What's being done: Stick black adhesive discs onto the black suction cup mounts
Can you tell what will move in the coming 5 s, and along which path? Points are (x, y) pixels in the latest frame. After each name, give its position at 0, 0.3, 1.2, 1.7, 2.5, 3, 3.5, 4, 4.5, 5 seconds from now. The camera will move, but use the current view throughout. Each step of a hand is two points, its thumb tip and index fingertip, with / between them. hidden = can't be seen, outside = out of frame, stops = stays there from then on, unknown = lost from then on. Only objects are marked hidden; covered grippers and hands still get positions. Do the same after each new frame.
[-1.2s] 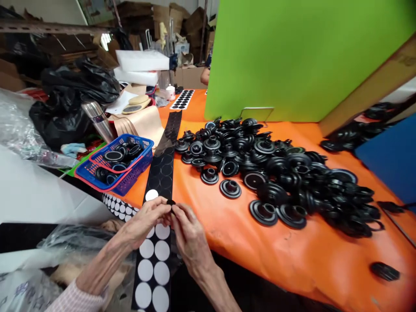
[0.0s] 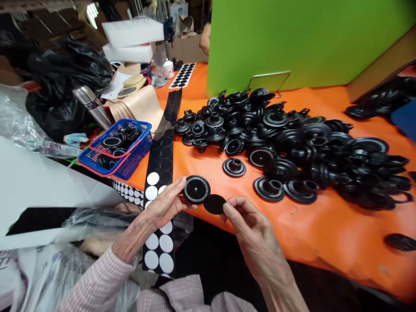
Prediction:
black suction cup mount: (196, 189) (198, 197) (199, 200) (197, 199) (120, 148) stops
black adhesive disc: (214, 205) (206, 200) (200, 200) (198, 200) (120, 148) stops
black adhesive disc: hidden hidden hidden hidden hidden (168, 176) (169, 172) (184, 168) (205, 191) (255, 209)
left hand: (189, 178)/(198, 180) (193, 189)/(203, 187) (193, 193)/(203, 191) (194, 197)/(197, 190) (118, 150)/(119, 153) (161, 183)/(160, 189) (161, 179)/(162, 179) (156, 184)/(154, 182) (207, 186)/(202, 187) (240, 166)/(241, 162)
right hand: (224, 203)/(226, 207) (217, 198)/(216, 203) (209, 198)/(207, 202) (205, 199)/(204, 202) (152, 162)/(155, 161) (170, 195)/(168, 184) (166, 175)/(169, 171) (187, 169)/(183, 178) (211, 194)/(208, 192) (268, 211)/(261, 212)

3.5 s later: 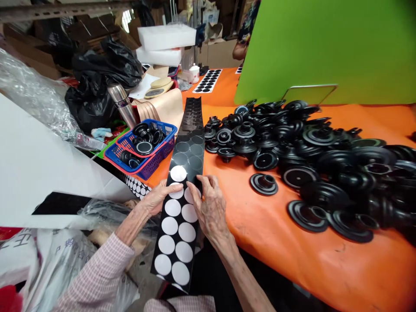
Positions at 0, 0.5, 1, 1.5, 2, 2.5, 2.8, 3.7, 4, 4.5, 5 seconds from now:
long black adhesive disc strip: (186, 166) (183, 164) (182, 165) (182, 165) (182, 165) (182, 165) (182, 165) (182, 165) (182, 165) (186, 169) (184, 158)
black suction cup mount: (263, 184) (263, 184) (263, 184) (271, 188) (241, 208) (240, 214) (240, 215) (188, 166) (143, 136) hidden hidden
black adhesive disc: (194, 179) (211, 177) (237, 207) (298, 239) (265, 228) (244, 217) (242, 216) (188, 166) (143, 135) hidden hidden
left hand: (187, 186)/(185, 185) (179, 190)/(175, 186) (242, 203)/(232, 202) (278, 184)/(278, 180) (246, 213)/(245, 199) (244, 224)/(242, 203) (242, 223)/(242, 204) (188, 162)/(188, 153) (163, 169)/(159, 167) (179, 172)/(174, 175) (175, 171)/(174, 171)
right hand: (192, 182)/(193, 177) (216, 179)/(208, 187) (245, 212)/(239, 208) (319, 246)/(305, 244) (281, 227)/(275, 233) (259, 218)/(252, 222) (256, 216)/(251, 223) (192, 164)/(196, 168) (194, 175)/(195, 172) (196, 200)/(193, 188) (175, 170)/(173, 169)

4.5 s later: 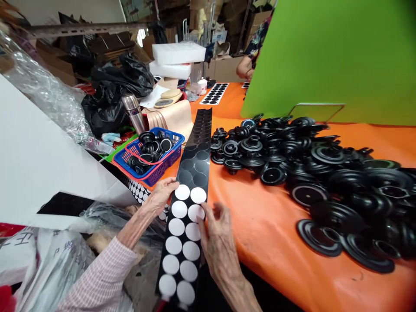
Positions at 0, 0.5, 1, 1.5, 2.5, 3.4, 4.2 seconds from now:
long black adhesive disc strip: (193, 178) (192, 167) (188, 173) stops
black suction cup mount: (232, 166) (232, 166) (232, 166) (232, 166) (234, 193) (256, 233) (251, 232)
black adhesive disc: (185, 178) (184, 173) (211, 191) (254, 213) (298, 200) (265, 238) (256, 236)
right hand: (202, 211)/(200, 198) (182, 178)/(181, 177) (217, 195)/(208, 193) (267, 217)/(258, 224) (305, 207)/(298, 204) (288, 241)/(276, 244) (277, 241)/(270, 244)

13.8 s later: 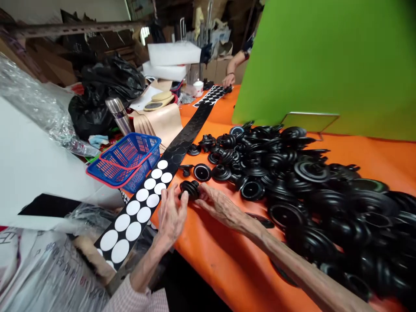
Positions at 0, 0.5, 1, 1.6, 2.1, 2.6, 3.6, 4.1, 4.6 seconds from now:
long black adhesive disc strip: (172, 158) (172, 158) (172, 158) (172, 158) (172, 158) (172, 158) (159, 185) stops
black suction cup mount: (187, 189) (184, 207) (186, 256) (199, 292) (209, 230) (200, 209) hidden hidden hidden
black suction cup mount: (193, 190) (190, 201) (195, 264) (210, 305) (238, 256) (264, 239) hidden hidden hidden
black suction cup mount: (202, 172) (202, 172) (202, 172) (202, 172) (202, 172) (202, 172) (202, 172) (216, 196) (219, 194)
black suction cup mount: (187, 170) (187, 170) (187, 170) (187, 170) (187, 170) (187, 170) (219, 178) hidden hidden
left hand: (185, 195)/(184, 192) (176, 194)/(184, 197) (186, 240)/(204, 242) (201, 279)/(211, 277) (222, 231)/(218, 232) (168, 219)/(164, 200) (105, 258)/(103, 242) (112, 257)/(111, 239) (140, 207)/(139, 207)
right hand: (196, 201)/(197, 198) (186, 211)/(194, 203) (187, 272)/(196, 231) (180, 307)/(196, 263) (224, 240)/(239, 236) (245, 234)/(250, 221) (216, 189)/(211, 184) (224, 194)/(217, 184) (146, 231)/(152, 219)

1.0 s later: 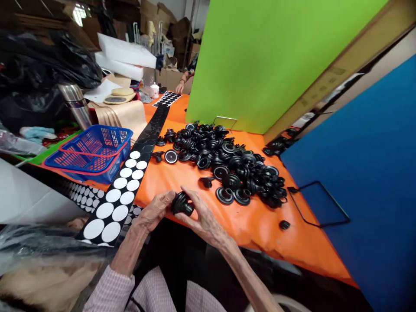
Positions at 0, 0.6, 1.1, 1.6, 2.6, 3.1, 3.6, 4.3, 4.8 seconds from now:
long black adhesive disc strip: (142, 152) (142, 152) (142, 152) (142, 152) (134, 175) (130, 179) (137, 174) (141, 178) (139, 180)
black suction cup mount: (178, 203) (190, 218) (188, 185) (180, 176) hidden hidden hidden hidden hidden
black suction cup mount: (185, 205) (196, 223) (205, 196) (217, 182) hidden hidden hidden hidden hidden
black suction cup mount: (171, 157) (171, 157) (171, 157) (171, 157) (171, 157) (187, 169) (189, 166) stops
black suction cup mount: (157, 156) (157, 156) (157, 156) (157, 156) (186, 159) hidden hidden hidden hidden
left hand: (178, 191)/(186, 194) (190, 210)/(194, 211) (196, 183)/(193, 187) (159, 187)/(149, 178) (88, 253)/(79, 242) (93, 254)/(86, 241) (125, 191)/(121, 194) (134, 202)/(134, 193) (130, 207)/(131, 199)
right hand: (180, 213)/(182, 186) (179, 234)/(184, 205) (198, 189)/(204, 186) (208, 183)/(208, 176) (187, 163)/(182, 162) (192, 167)/(185, 162) (138, 205)/(140, 197) (139, 209)/(140, 196) (153, 205)/(147, 205)

